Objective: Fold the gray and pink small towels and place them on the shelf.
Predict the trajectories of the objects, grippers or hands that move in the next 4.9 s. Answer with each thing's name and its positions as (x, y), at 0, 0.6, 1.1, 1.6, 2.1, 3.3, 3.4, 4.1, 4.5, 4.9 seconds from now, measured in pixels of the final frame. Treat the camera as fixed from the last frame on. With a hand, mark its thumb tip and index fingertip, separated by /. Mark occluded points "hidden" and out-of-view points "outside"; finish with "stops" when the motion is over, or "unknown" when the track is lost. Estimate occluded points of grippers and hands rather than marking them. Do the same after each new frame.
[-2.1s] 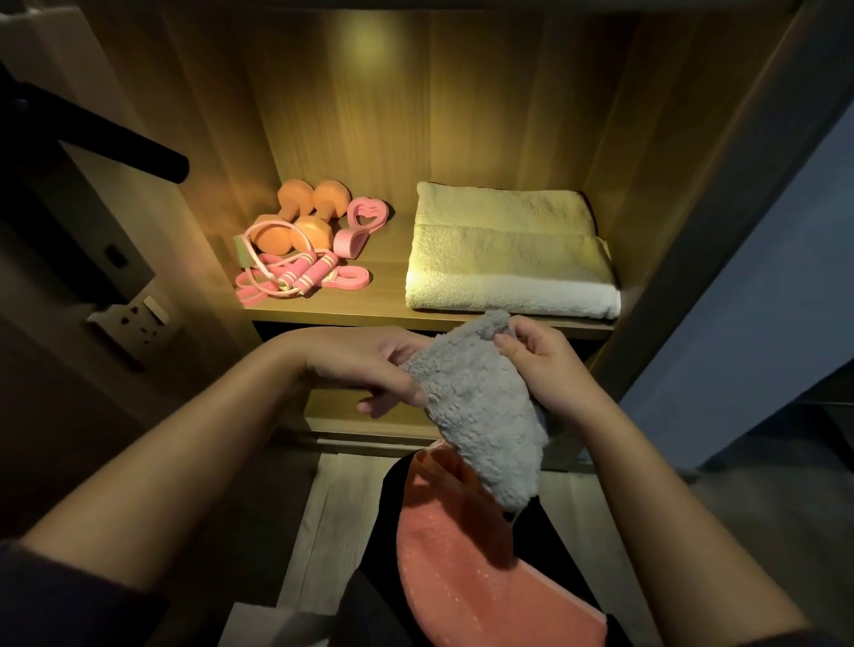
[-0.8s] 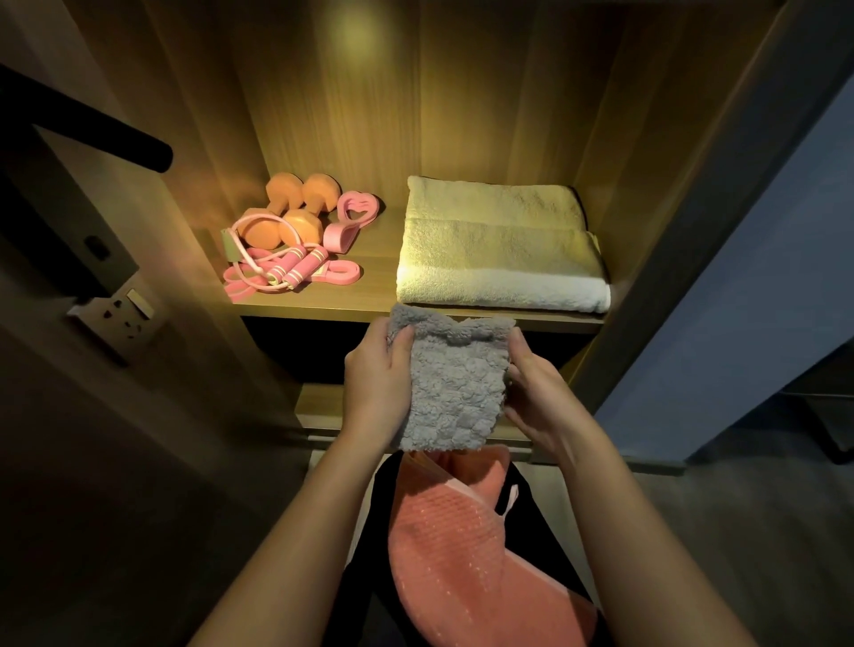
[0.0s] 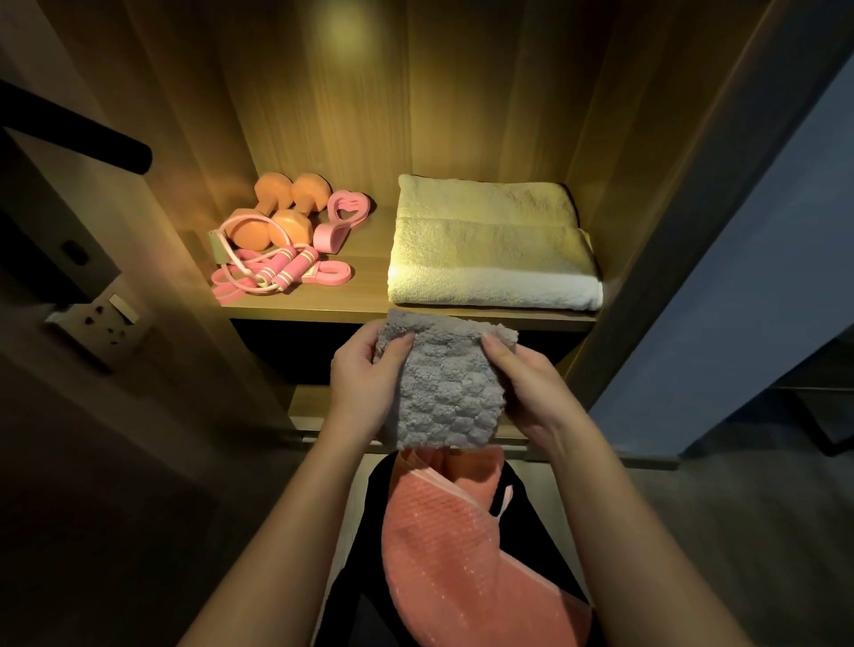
small gray towel: (447, 380) (463, 339) (485, 255) (461, 216) (444, 178) (439, 184) stops
small pink towel: (460, 560) (460, 560) (460, 560) (460, 560) (460, 560) (460, 560) (460, 560) (475, 599) (470, 588) (488, 569)
left hand: (405, 333)/(416, 329) (423, 287)/(416, 318) (445, 237)/(442, 244) (430, 222)/(416, 212) (415, 186)/(418, 184) (427, 270)/(409, 239) (424, 302)/(408, 267) (429, 509)/(433, 490) (401, 490)/(413, 469) (402, 497)/(392, 501)
right hand: (474, 339)/(464, 347) (512, 290)/(505, 313) (522, 234)/(513, 257) (478, 225)/(501, 212) (463, 188)/(478, 186) (462, 277)/(473, 242) (457, 316)/(469, 276) (467, 487)/(460, 490) (448, 492)/(448, 502) (490, 444)/(486, 449)

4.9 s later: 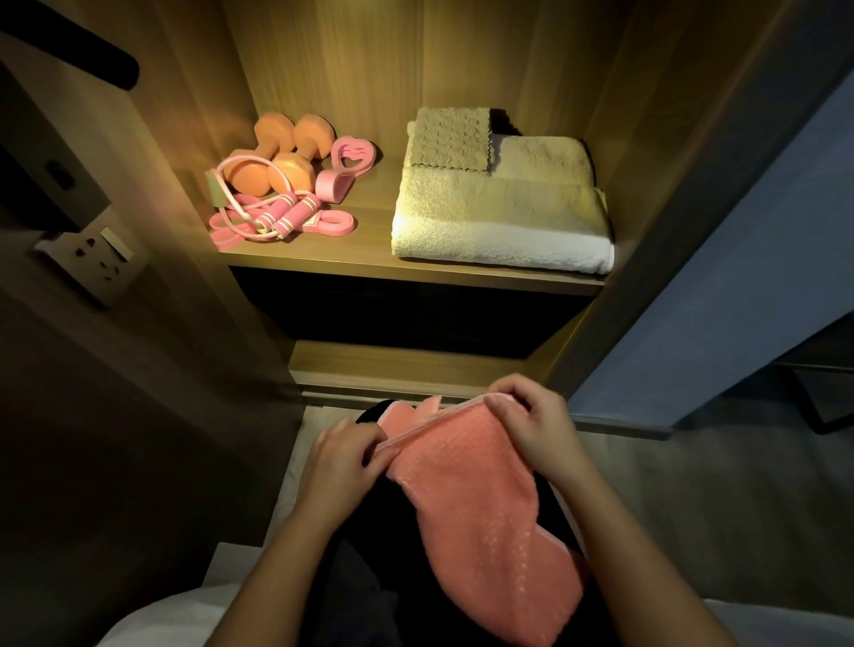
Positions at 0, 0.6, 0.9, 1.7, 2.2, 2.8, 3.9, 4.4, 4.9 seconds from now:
small pink towel: (480, 514) (460, 405) (435, 300) (452, 237) (468, 234) (483, 245) (466, 174) (482, 19) outside
left hand: (398, 447)/(388, 450) (431, 264)/(437, 263) (467, 140)/(454, 137) outside (418, 107)/(389, 125) (301, 41)/(308, 49) outside unknown
right hand: (488, 399)/(485, 404) (485, 309)/(487, 275) (497, 143)/(486, 152) outside outside (675, 7)/(653, 24) outside unknown

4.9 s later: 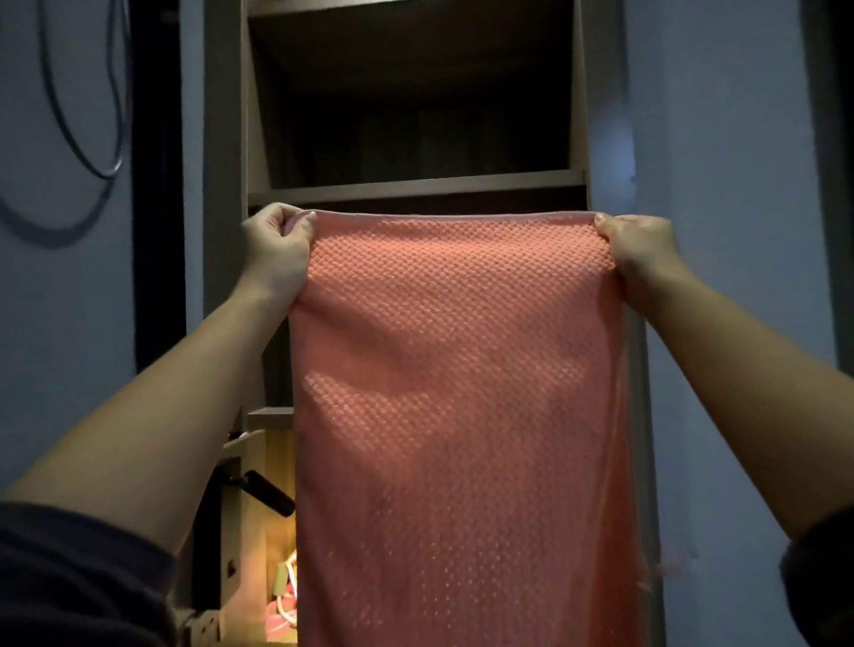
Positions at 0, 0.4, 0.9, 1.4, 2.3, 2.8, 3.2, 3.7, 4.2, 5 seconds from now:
small pink towel: (460, 427) (469, 573) outside outside outside outside outside outside outside outside
left hand: (311, 213)/(315, 223) (354, 391)/(356, 398) (372, 579)/(375, 588) outside outside outside outside outside outside outside
right hand: (591, 219)/(591, 235) (559, 394)/(555, 411) (560, 591)/(552, 594) outside outside outside outside outside outside outside

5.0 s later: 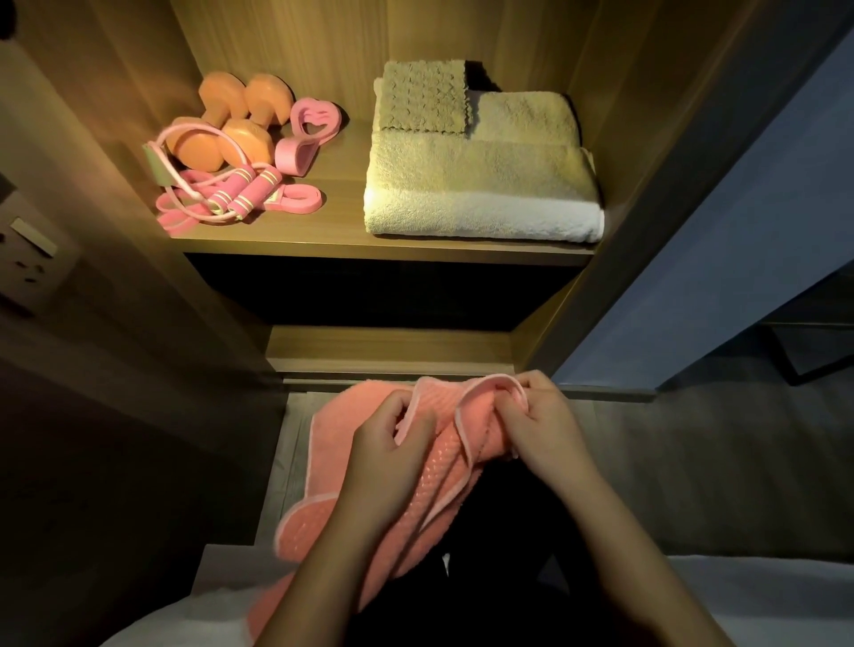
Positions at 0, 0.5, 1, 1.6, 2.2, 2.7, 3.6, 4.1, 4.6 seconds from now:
small pink towel: (420, 480) (424, 482) (431, 486) (366, 459) (361, 468) (361, 468) (439, 472) (430, 474) (429, 390)
left hand: (433, 406)/(444, 409) (428, 403)/(445, 401) (443, 408)/(459, 406) (460, 410)/(474, 404) (471, 425)/(468, 402) (476, 412)/(469, 415) (479, 390)/(470, 393) (457, 397)/(442, 403) (366, 336)/(366, 340)
right hand: (500, 389)/(488, 399) (480, 396)/(466, 400) (471, 427)/(467, 420) (468, 397)/(474, 403) (473, 394)/(488, 393) (494, 376)/(501, 384) (499, 373)/(502, 375) (494, 352)/(491, 356) (566, 264)/(562, 269)

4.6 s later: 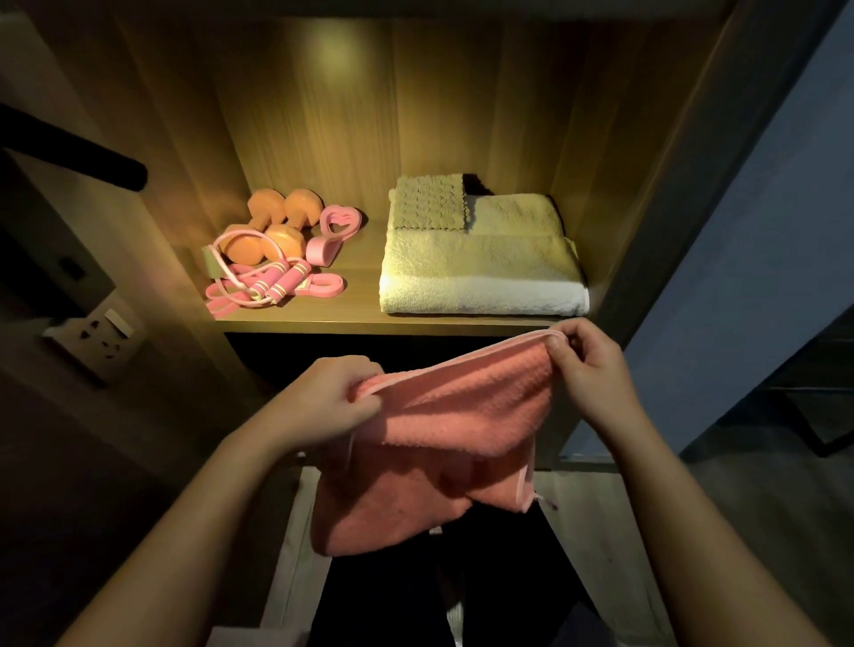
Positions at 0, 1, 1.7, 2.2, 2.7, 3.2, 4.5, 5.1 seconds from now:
small pink towel: (434, 447) (454, 352) (448, 343) (447, 322) (444, 319) (438, 331) (451, 498) (443, 566)
left hand: (379, 398)/(380, 403) (328, 274)/(331, 265) (330, 234)/(336, 253) (303, 242)/(310, 253) (300, 221)/(314, 237) (304, 213)/(314, 230) (251, 428)/(283, 439) (321, 496)/(329, 511)
right hand: (548, 336)/(543, 340) (621, 241)/(610, 243) (579, 246)/(556, 256) (592, 245)/(577, 255) (585, 226)/(574, 236) (583, 222)/(570, 236) (640, 406)/(603, 416) (557, 477)/(548, 487)

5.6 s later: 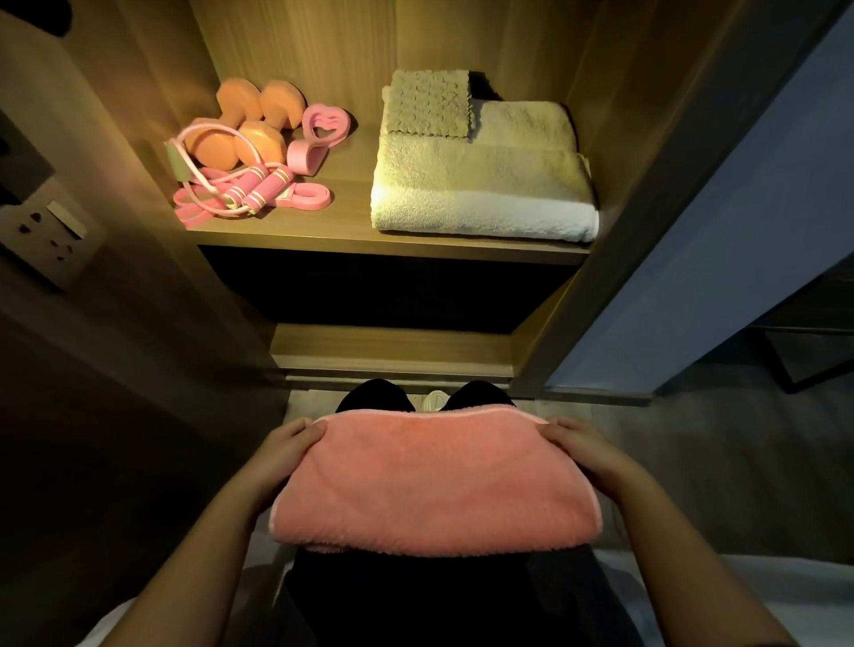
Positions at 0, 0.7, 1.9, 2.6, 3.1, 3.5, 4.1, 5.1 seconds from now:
small pink towel: (435, 483) (430, 429) (433, 335) (467, 285) (477, 250) (444, 256) (449, 270) (462, 369)
left hand: (324, 422)/(329, 445) (299, 369)/(306, 374) (314, 225)/(321, 241) (456, 217)/(428, 199) (393, 199)/(399, 169) (374, 137)/(356, 96) (347, 99)/(364, 115) (354, 79)/(386, 110)
right hand: (539, 426)/(543, 441) (556, 357)/(553, 356) (584, 296)/(576, 308) (519, 195)/(496, 200) (561, 146)/(538, 136) (544, 133)/(522, 117) (565, 110)/(525, 137) (576, 101)/(547, 155)

